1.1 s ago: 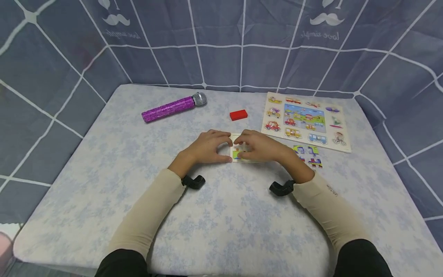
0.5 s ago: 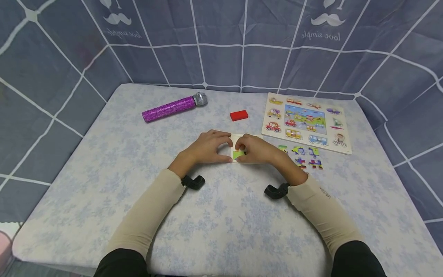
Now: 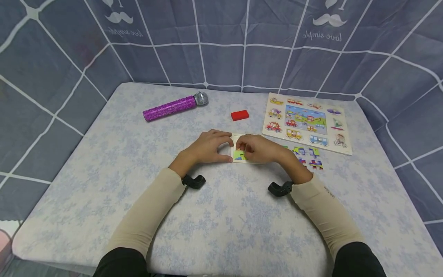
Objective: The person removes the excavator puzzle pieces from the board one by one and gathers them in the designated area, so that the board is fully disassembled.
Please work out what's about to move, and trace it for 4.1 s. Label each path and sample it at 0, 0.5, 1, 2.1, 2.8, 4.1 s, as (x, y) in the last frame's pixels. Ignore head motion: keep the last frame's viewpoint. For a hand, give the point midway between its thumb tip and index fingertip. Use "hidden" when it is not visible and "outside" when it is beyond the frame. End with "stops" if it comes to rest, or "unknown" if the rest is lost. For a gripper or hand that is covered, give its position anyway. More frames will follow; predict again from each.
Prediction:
green and blue corner puzzle piece: (239, 155) (239, 154) (284, 167) (286, 175) stops
right hand: (239, 152) (239, 148) (284, 165) (288, 175) (249, 156) (245, 155)

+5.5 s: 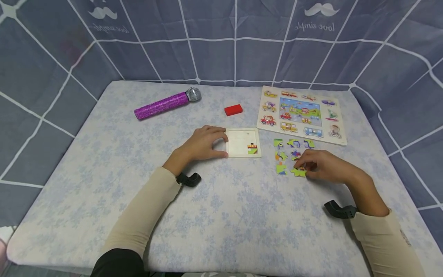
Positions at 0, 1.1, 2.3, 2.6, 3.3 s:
green and red corner puzzle piece: (253, 148) (252, 149) (250, 153) (265, 144) (316, 172)
right hand: (298, 173) (250, 151) (247, 155) (263, 146) (313, 174)

